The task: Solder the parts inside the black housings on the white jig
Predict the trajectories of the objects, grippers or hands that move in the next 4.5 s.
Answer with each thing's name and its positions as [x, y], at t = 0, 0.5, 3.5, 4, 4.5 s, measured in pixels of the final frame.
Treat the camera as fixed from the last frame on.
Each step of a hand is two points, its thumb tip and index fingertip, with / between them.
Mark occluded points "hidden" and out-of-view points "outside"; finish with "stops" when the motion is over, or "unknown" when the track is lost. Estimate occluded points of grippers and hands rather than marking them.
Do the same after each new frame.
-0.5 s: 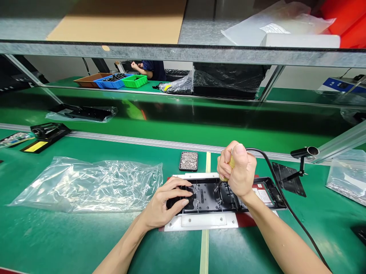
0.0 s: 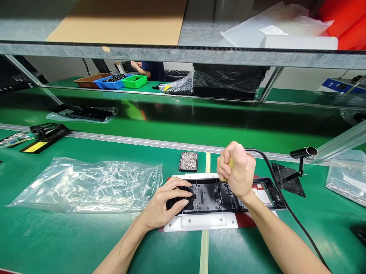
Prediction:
right hand: [236, 142]/[230, 163] [236, 142]/[230, 164] [219, 144]/[219, 163] [225, 146]/[223, 164] [231, 143]/[230, 161]

